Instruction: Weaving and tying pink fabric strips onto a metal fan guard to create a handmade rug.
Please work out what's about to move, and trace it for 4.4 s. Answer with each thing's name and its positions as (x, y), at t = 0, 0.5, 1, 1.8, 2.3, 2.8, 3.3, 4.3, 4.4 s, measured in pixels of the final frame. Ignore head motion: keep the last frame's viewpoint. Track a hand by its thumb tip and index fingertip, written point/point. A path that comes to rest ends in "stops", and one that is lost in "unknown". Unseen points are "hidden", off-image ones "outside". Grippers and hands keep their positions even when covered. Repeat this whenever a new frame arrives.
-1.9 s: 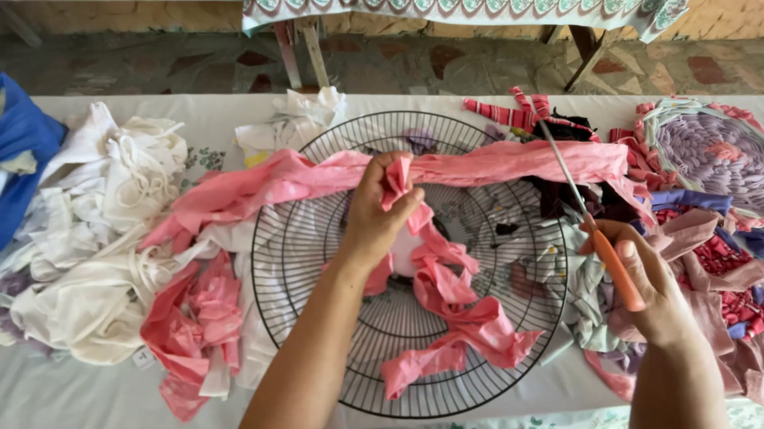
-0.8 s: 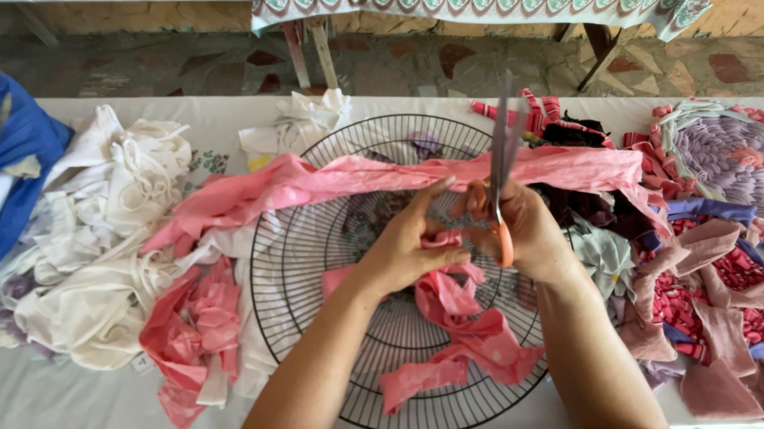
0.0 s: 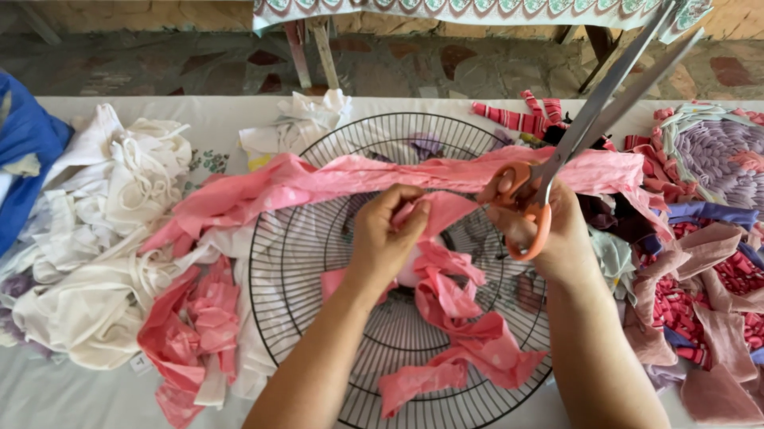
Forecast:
orange-handled scissors: (550, 169) (534, 176) (549, 168) (563, 170) (545, 177) (544, 173) (553, 169) (536, 180) (535, 182)
short pink fabric strip: (432, 214) (447, 238) (463, 229) (467, 240) (462, 245) (382, 266) (438, 234) (444, 243) (444, 243)
left hand: (428, 210)/(429, 202) (462, 228)/(465, 225) (473, 242)/(474, 231) (479, 249)/(473, 246) (493, 255)/(477, 236) (483, 243)/(479, 242) (458, 221)/(452, 192) (480, 243)/(466, 236) (480, 243)/(463, 238)
right hand: (484, 218)/(504, 187) (469, 222)/(490, 194) (482, 211)/(501, 185) (490, 216)/(512, 186) (486, 225)/(509, 198) (484, 217)/(503, 196) (478, 232)/(503, 187) (477, 231)/(504, 208) (478, 232)/(500, 206)

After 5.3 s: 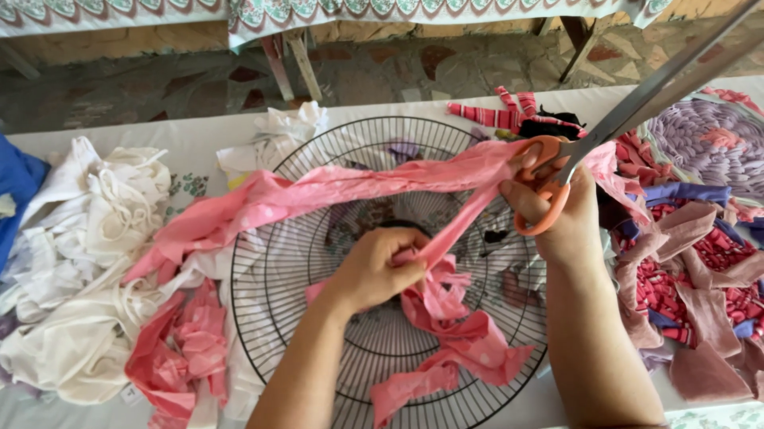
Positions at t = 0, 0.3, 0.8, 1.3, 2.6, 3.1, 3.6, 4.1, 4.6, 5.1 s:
orange-handled scissors: (580, 149) (516, 173) (503, 180) (464, 231) (460, 246) (457, 241) (544, 165) (461, 199) (500, 183) (488, 190)
short pink fabric strip: (448, 236) (427, 234) (422, 234) (364, 225) (377, 231) (372, 231) (384, 232) (342, 296) (421, 247) (424, 245)
left hand: (426, 276)/(431, 257) (469, 274)/(441, 195) (447, 231)/(439, 225) (374, 200)/(368, 190) (404, 214)/(400, 224) (399, 211)/(395, 218) (387, 244)/(393, 193) (431, 249)/(439, 189) (452, 249)/(432, 232) (446, 244)/(439, 240)
right hand: (494, 187)/(525, 163) (461, 222)/(477, 191) (458, 227)/(475, 199) (463, 277)/(469, 253) (467, 279)/(482, 272) (463, 285)/(484, 263) (527, 194)/(519, 197) (428, 246)/(444, 232) (457, 231)/(469, 225) (449, 242)/(459, 224)

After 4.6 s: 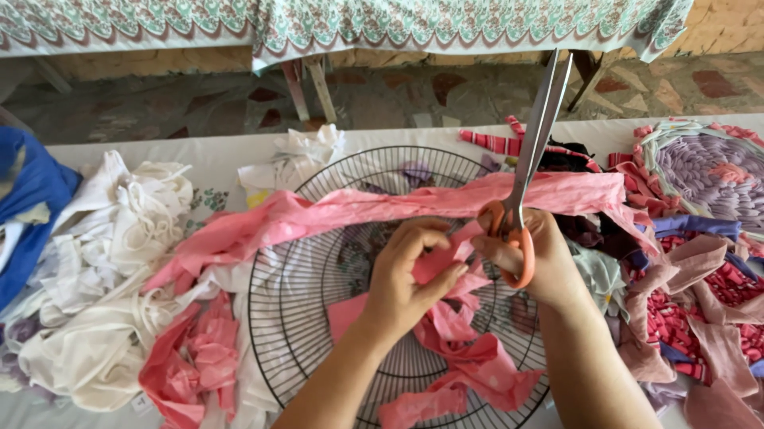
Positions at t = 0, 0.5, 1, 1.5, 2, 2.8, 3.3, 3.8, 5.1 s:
orange-handled scissors: (516, 203) (504, 208) (511, 204) (476, 230) (464, 262) (465, 259) (466, 259) (473, 248) (588, 247)
short pink fabric strip: (436, 262) (439, 261) (441, 257) (400, 280) (395, 286) (398, 286) (397, 287) (390, 291) (404, 270)
long pink fabric strip: (475, 352) (475, 352) (475, 352) (475, 352) (475, 352) (475, 352) (475, 352) (475, 352) (455, 335)
left hand: (467, 266)/(447, 249) (461, 261)/(454, 256) (457, 254)/(464, 236) (405, 223)/(404, 225) (416, 227)/(411, 234) (419, 229)/(417, 234) (412, 228)/(409, 235) (404, 217)/(402, 216) (390, 212)/(390, 206)
right hand: (471, 248)/(484, 242) (464, 258)/(474, 241) (470, 254)/(477, 240) (469, 274)/(484, 261) (465, 305)/(468, 280) (463, 302)/(476, 284) (466, 296)/(492, 290) (481, 293)/(496, 274) (532, 195)/(521, 188)

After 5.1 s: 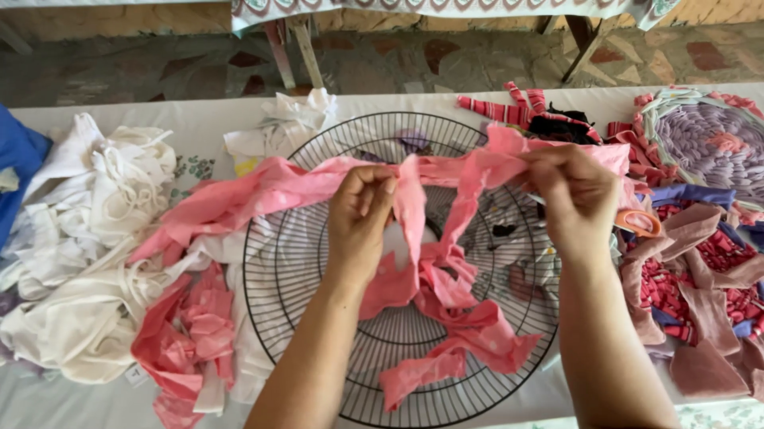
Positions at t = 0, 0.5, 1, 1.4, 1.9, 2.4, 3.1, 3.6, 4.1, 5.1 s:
short pink fabric strip: (406, 244) (418, 259) (421, 259) (422, 263) (425, 263) (429, 262) (427, 265) (431, 264) (431, 252) (433, 251)
left hand: (392, 184)/(392, 178) (421, 207)/(420, 190) (417, 194)/(420, 194) (433, 205)/(434, 202) (431, 206)/(434, 202) (445, 209)/(446, 204) (440, 222)/(432, 209) (435, 216)/(435, 205) (430, 203)/(432, 196) (435, 212)/(432, 204)
right hand: (537, 167)/(525, 160) (469, 194)/(476, 174) (459, 200)/(456, 192) (458, 210)/(457, 194) (459, 213)/(457, 200) (465, 195)/(468, 183) (453, 218)/(447, 180) (452, 220)/(450, 202) (451, 205)/(453, 194) (447, 210)/(455, 196)

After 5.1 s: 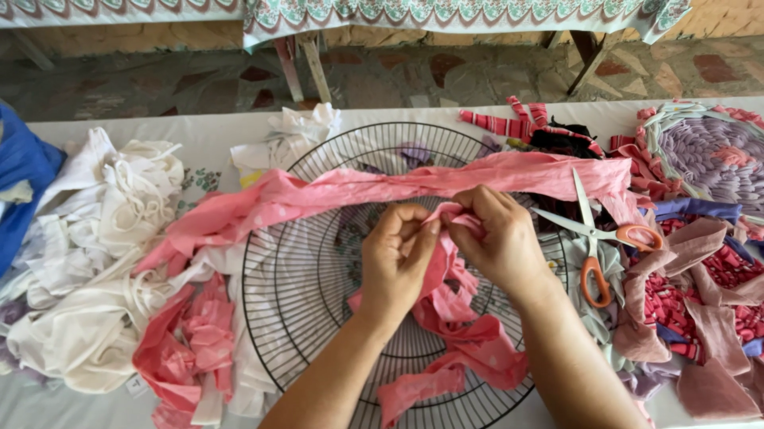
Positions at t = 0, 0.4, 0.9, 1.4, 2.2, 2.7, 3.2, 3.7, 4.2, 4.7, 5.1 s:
short pink fabric strip: (432, 265) (431, 266) (426, 267) (425, 271) (421, 276) (420, 278) (420, 277) (427, 271) (418, 256) (390, 213) (434, 205)
left hand: (434, 225)/(431, 218) (443, 222)/(445, 216) (434, 221)/(435, 206) (427, 218)/(429, 214) (403, 209)/(397, 172) (417, 218)/(428, 226) (415, 217)/(430, 219) (436, 231)/(446, 232) (403, 219)/(414, 218) (333, 193)/(345, 196) (222, 195)/(246, 205)
right hand: (446, 224)/(455, 210) (453, 214)/(458, 203) (448, 217)/(455, 211) (425, 243)/(449, 225) (448, 223)/(455, 218) (441, 229)/(445, 223) (452, 231)/(454, 224) (458, 225)/(447, 223) (454, 226)/(465, 232) (459, 212)/(452, 215) (570, 210)/(561, 223)

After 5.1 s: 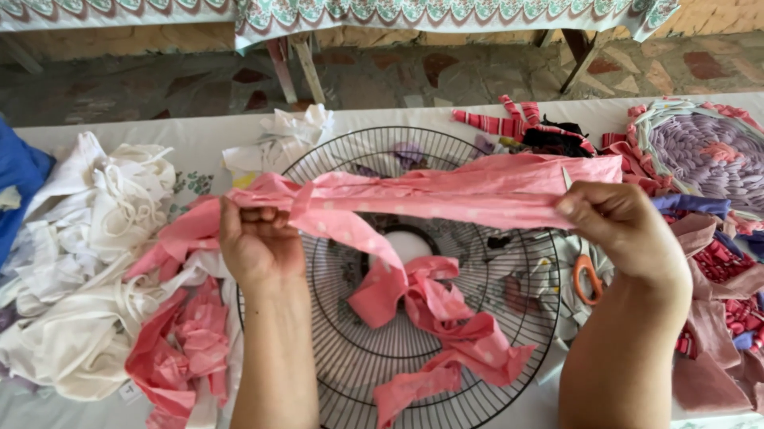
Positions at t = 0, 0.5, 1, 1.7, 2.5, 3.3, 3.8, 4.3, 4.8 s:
short pink fabric strip: (430, 205) (462, 251) (439, 237) (442, 233) (443, 233) (448, 235) (434, 234) (464, 248) (532, 217)
left hand: (220, 197)/(243, 207) (416, 221)/(419, 215) (426, 226)/(437, 219) (434, 232)/(443, 229) (441, 239)/(440, 233) (437, 234)/(444, 228) (404, 220)/(412, 215) (451, 252)/(451, 243) (459, 262)/(467, 270)
right hand: (564, 209)/(555, 222) (484, 241)/(491, 222) (448, 251)/(449, 230) (458, 234)/(449, 224) (454, 242)/(451, 226) (450, 248)/(449, 234) (457, 246)/(450, 241) (446, 262)/(449, 244) (593, 188)/(566, 189)

